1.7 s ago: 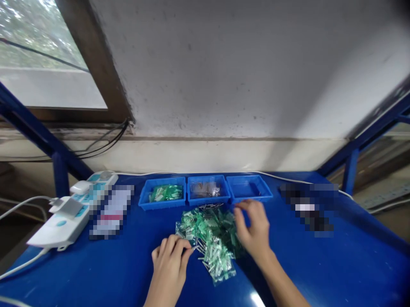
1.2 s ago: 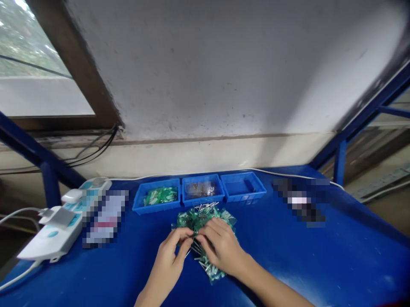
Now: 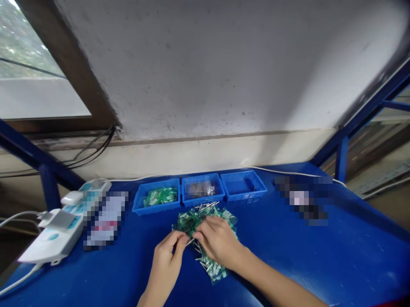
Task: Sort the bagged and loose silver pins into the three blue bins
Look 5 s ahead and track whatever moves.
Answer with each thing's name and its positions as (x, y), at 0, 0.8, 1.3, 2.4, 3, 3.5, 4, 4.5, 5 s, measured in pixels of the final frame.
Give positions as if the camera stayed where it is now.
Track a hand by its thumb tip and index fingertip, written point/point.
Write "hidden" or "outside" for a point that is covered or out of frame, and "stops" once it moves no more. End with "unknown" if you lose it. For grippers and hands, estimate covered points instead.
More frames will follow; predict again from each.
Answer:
green bag of pins: (184, 223) (184, 233) (220, 164) hidden hidden hidden hidden hidden hidden
green bag of pins: hidden hidden (186, 224) (181, 235) (184, 241) (172, 237) (177, 178) hidden hidden
green bag of pins: hidden hidden hidden hidden hidden hidden (198, 227) (187, 219) (189, 178)
left hand: (184, 235)/(186, 243) (174, 241)/(178, 248) (181, 234)/(178, 220) (175, 236)/(180, 233) (177, 242)/(183, 240) (165, 243)/(173, 243) (197, 236)/(193, 224) (181, 229)/(188, 225) (183, 232)/(189, 228)
right hand: (196, 233)/(198, 236) (197, 230)/(193, 224) (220, 184)/(220, 177) unknown

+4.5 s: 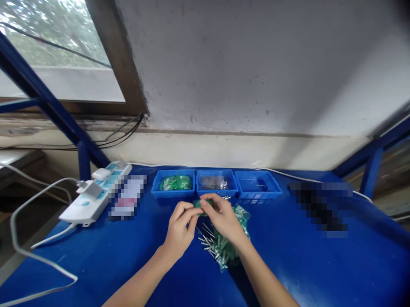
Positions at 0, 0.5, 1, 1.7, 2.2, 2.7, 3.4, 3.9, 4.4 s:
green bag of pins: (201, 206) (209, 167) hidden hidden hidden hidden hidden hidden hidden
silver pin: hidden hidden hidden hidden (193, 210) (244, 180) hidden hidden hidden
silver pin: hidden hidden (187, 232) (187, 232) (187, 232) (187, 232) (187, 232) (191, 226) (192, 213)
left hand: (195, 212)/(202, 211) (196, 216)/(201, 213) (186, 217)/(192, 213) (185, 208)/(188, 206) (188, 210)/(193, 209) (191, 219)/(195, 213) (186, 209)/(191, 212) (189, 221)/(192, 225) (190, 210)/(193, 212)
right hand: (203, 200)/(200, 198) (215, 185)/(215, 175) (203, 201)/(200, 194) (197, 207)/(193, 200) (197, 206)/(194, 204) (246, 186)/(247, 185) (212, 200)/(210, 206) (206, 202)/(210, 212) (198, 212)/(197, 215)

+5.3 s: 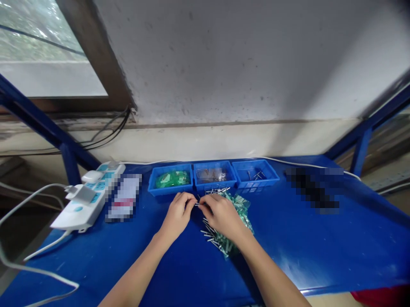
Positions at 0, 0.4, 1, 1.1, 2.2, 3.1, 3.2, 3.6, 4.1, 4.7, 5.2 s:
green bag of pins: hidden hidden hidden hidden hidden hidden hidden hidden hidden (211, 199) (169, 174)
silver pin: (197, 204) (257, 179) hidden hidden hidden hidden hidden hidden hidden hidden hidden
left hand: (194, 199)/(195, 205) (197, 206)/(197, 209) (192, 204)/(196, 201) (192, 204)/(193, 206) (197, 205)/(204, 202) (204, 198)/(205, 197) (201, 198)/(203, 199) (201, 198)/(204, 197) (199, 199)/(202, 203) (204, 201)/(203, 203) (169, 182)/(166, 178)
right hand: (202, 205)/(199, 206) (247, 175)/(254, 172) (239, 178)/(238, 188) (237, 179)/(239, 185) (214, 191)/(214, 193) (246, 176)/(243, 184) (234, 180)/(233, 185) (218, 191)/(218, 198) (212, 197)/(211, 197) (229, 182)/(231, 192) (217, 189)/(217, 193)

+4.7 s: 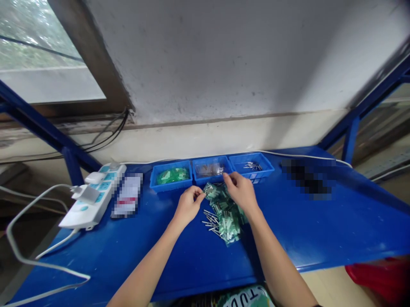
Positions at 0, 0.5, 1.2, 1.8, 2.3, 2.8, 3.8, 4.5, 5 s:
green bag of pins: (211, 192) (169, 170) stops
left hand: (204, 194)/(203, 196) (169, 177)/(167, 174) (202, 191)/(204, 196) (201, 196)/(201, 201) (208, 213)/(209, 215) (196, 191)/(196, 197) (199, 193)/(201, 194) (198, 191)/(199, 197) (199, 206)/(200, 211)
right hand: (226, 174)/(229, 184) (215, 181)/(216, 185) (210, 194)/(209, 193) (213, 188)/(213, 189) (250, 167)/(251, 176) (204, 198)/(205, 201) (214, 186)/(215, 193) (205, 194)/(206, 198) (216, 187)/(219, 194)

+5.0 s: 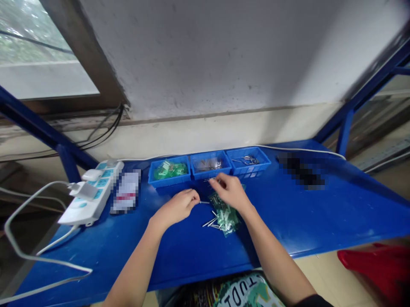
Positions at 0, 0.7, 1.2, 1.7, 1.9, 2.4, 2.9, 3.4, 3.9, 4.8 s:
green bag of pins: hidden hidden hidden hidden hidden (217, 208) (206, 188) (165, 169) (165, 169) hidden
green bag of pins: hidden hidden hidden hidden hidden hidden hidden hidden (203, 184) (164, 167)
silver pin: hidden hidden (199, 204) (203, 194) (206, 191) hidden hidden hidden hidden hidden
left hand: (197, 200)/(198, 205) (205, 220)/(204, 216) (196, 203)/(198, 201) (199, 192)/(200, 198) (202, 191)/(203, 194) (217, 210)/(212, 203) (205, 199)/(210, 207) (212, 202)/(207, 192) (198, 191)/(200, 192) (165, 179)/(170, 178)
right hand: (213, 181)/(217, 188) (220, 175)/(221, 180) (204, 204)/(203, 199) (209, 195)/(207, 196) (213, 186)/(214, 191) (230, 179)/(231, 181) (212, 181)/(213, 186) (189, 176)/(186, 174) (206, 179)/(205, 182) (203, 179)/(203, 174)

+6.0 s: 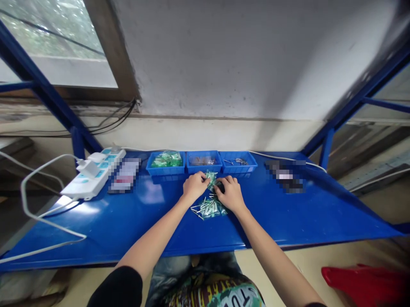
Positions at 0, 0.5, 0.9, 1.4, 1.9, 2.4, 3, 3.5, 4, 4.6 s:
green bag of pins: (211, 179) (206, 176) (191, 169) (168, 158) hidden hidden hidden hidden hidden hidden
green bag of pins: hidden hidden hidden (213, 186) (206, 177) (169, 153) (169, 154) hidden hidden hidden
green bag of pins: (225, 204) (225, 204) (225, 204) (225, 204) hidden hidden (227, 197) (196, 177) (172, 158) (171, 158)
green bag of pins: (209, 208) (209, 208) (209, 208) (209, 208) (209, 208) (209, 208) (209, 208) (209, 208) (206, 209) (206, 200)
left hand: (209, 178)/(206, 177) (199, 179)/(203, 182) (184, 164)/(187, 164) (181, 166)/(181, 166) (201, 179)/(204, 185) (174, 159)/(178, 155) (187, 172)/(184, 164) (190, 171)/(192, 174) (168, 159)/(168, 150) (173, 163)/(171, 164)
right hand: (217, 186)/(217, 181) (209, 172)/(204, 176) (201, 179)/(192, 177) (214, 174)/(212, 172) (210, 179)/(206, 168) (202, 180)/(195, 178) (227, 196)/(222, 185) (199, 187)/(193, 186) (208, 197)/(204, 187) (210, 202)/(203, 193)

